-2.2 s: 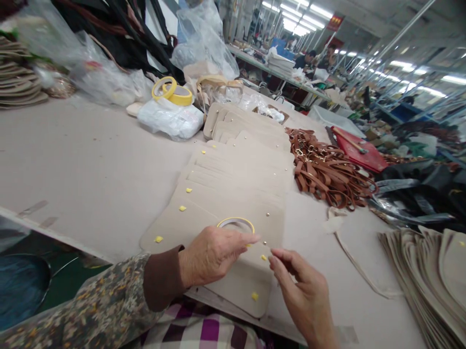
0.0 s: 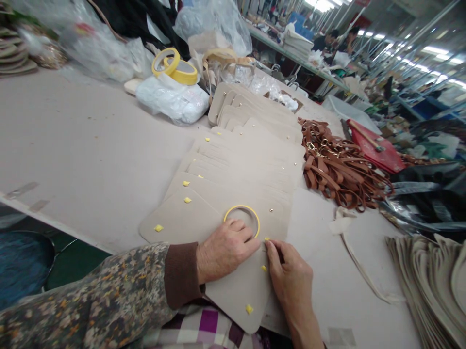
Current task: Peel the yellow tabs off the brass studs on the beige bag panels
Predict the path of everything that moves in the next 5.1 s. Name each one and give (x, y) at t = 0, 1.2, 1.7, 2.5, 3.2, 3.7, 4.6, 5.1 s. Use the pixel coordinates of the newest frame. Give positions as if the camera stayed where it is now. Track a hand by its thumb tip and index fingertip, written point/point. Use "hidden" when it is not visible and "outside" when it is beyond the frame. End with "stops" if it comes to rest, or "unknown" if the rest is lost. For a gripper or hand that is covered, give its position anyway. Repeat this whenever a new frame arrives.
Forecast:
thin yellow tape roll: (241, 223) (241, 225) (242, 216) (241, 217) (240, 217) (241, 215) (247, 219) (239, 200)
left hand: (253, 247)/(250, 247) (254, 245)/(255, 249) (257, 238)/(251, 242) (254, 239)/(250, 241) (253, 238)/(250, 241) (252, 233)/(263, 229) (264, 238)/(261, 245) (252, 221)/(250, 222)
right hand: (271, 246)/(269, 246) (267, 248)/(261, 249) (275, 227)/(273, 229) (271, 224)/(270, 229) (270, 226)/(269, 229) (268, 238)/(267, 233) (270, 236)/(267, 239) (279, 216)/(277, 220)

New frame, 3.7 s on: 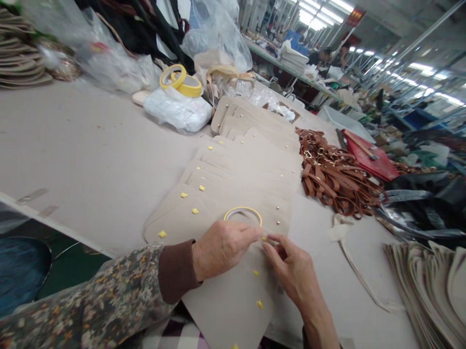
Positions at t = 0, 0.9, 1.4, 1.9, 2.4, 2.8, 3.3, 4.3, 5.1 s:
thin yellow tape roll: (242, 221) (248, 225) (240, 207) (236, 206) (244, 211) (246, 221) (245, 229) (226, 201) (225, 202)
left hand: (252, 239)/(263, 235) (265, 244)/(261, 251) (252, 227)/(250, 229) (249, 222)/(247, 226) (254, 228)/(260, 228) (263, 243)/(270, 226) (262, 247)/(257, 252) (244, 215)/(241, 218) (244, 220)/(240, 221)
right hand: (268, 244)/(266, 240) (270, 242)/(267, 245) (278, 222)/(277, 227) (282, 224)/(284, 225) (280, 222)/(276, 222) (270, 246)/(262, 237) (268, 249)/(265, 250) (275, 255)/(272, 259) (274, 256)/(271, 258)

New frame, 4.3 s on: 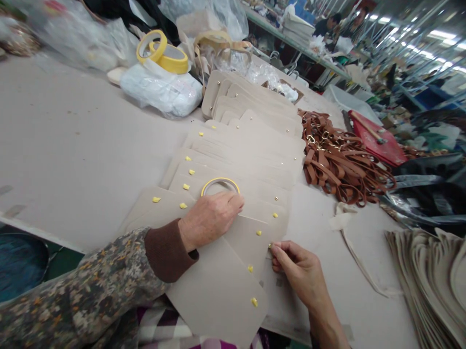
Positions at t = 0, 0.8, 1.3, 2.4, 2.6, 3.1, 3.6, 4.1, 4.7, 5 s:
thin yellow tape roll: (220, 193) (219, 195) (232, 190) (243, 212) (243, 215) (245, 215) (236, 202) (235, 202) (236, 203) (244, 209)
left hand: (239, 208)/(236, 211) (239, 213)/(235, 215) (245, 208)/(246, 210) (257, 235)/(267, 219) (257, 237)/(264, 227) (263, 239)/(256, 248) (248, 224)/(245, 226) (247, 223)/(245, 226) (244, 222)/(245, 225) (254, 226)/(265, 224)
right hand: (273, 249)/(270, 252) (272, 250)/(269, 251) (286, 237)/(283, 235) (270, 239)/(262, 229) (267, 240)/(258, 240) (273, 231)/(268, 232) (271, 234)/(271, 239) (268, 233)/(271, 235) (269, 234)/(268, 240) (273, 233)/(271, 232)

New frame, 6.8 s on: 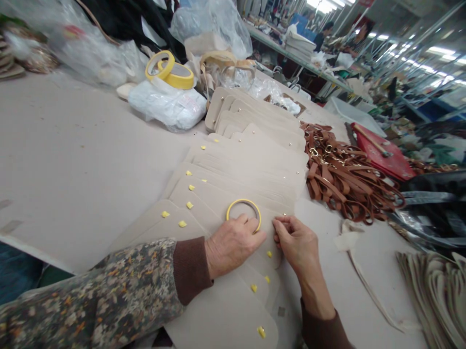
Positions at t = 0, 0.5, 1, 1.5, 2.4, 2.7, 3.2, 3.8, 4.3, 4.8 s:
thin yellow tape roll: (243, 216) (243, 217) (236, 195) (251, 224) (267, 238) (244, 215) (244, 215) (243, 217) (252, 224) (254, 228)
left hand: (257, 238)/(254, 242) (256, 237)/(253, 241) (248, 211)/(249, 213) (265, 246)/(281, 229) (280, 260)/(275, 266) (258, 235)/(256, 238) (256, 234)/(254, 239) (256, 237)/(255, 239) (266, 244)/(280, 235) (268, 250)/(272, 247)
right hand: (275, 220)/(277, 221) (277, 224)/(275, 226) (287, 222)/(282, 219) (285, 250)/(280, 238) (290, 245)/(287, 251) (288, 243)/(285, 248) (279, 249)/(275, 251) (281, 251)/(277, 252) (280, 259)/(275, 255) (281, 257)/(270, 256)

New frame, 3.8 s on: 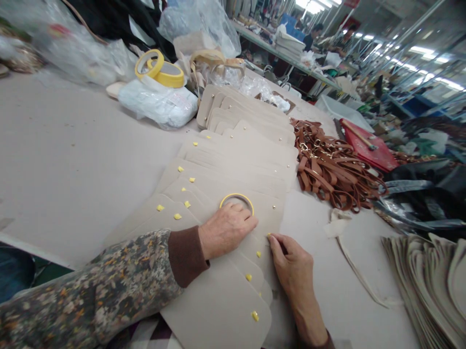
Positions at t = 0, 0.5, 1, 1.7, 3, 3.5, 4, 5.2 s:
thin yellow tape roll: (237, 208) (244, 213) (246, 217) (238, 199) (230, 192) (237, 210) (239, 206) (225, 204)
left hand: (249, 227)/(248, 229) (257, 230)/(271, 222) (260, 236)/(263, 233) (249, 217)/(246, 220) (245, 205)/(245, 207) (254, 231)/(265, 213) (253, 225)/(250, 231) (237, 221)/(238, 224)
right hand: (273, 239)/(270, 240) (272, 245)/(267, 243) (271, 241)/(261, 241) (276, 217)/(274, 221) (286, 222)/(283, 221) (262, 230)/(254, 226) (262, 224)/(259, 228) (253, 237)/(252, 244)

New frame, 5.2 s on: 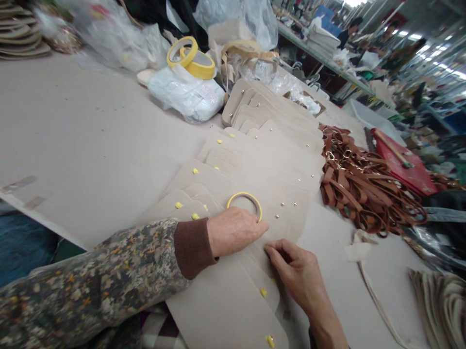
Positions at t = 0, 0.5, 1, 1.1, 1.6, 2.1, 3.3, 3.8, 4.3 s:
thin yellow tape roll: (244, 208) (244, 209) (246, 207) (253, 205) (259, 212) (266, 209) (250, 192) (252, 197) (259, 216)
left hand: (255, 229)/(255, 232) (253, 228)/(254, 231) (250, 228)/(259, 232) (255, 228)/(266, 230) (273, 241)/(281, 230) (280, 232)/(279, 234) (264, 209)/(263, 211) (263, 217)/(266, 217) (272, 239)/(291, 222)
right hand: (270, 248)/(267, 255) (274, 254)/(272, 255) (268, 251)/(264, 257) (271, 251)/(266, 256) (281, 244)/(274, 243) (287, 228)/(284, 231) (279, 227)/(275, 229) (292, 224)/(286, 220) (286, 243)/(280, 233)

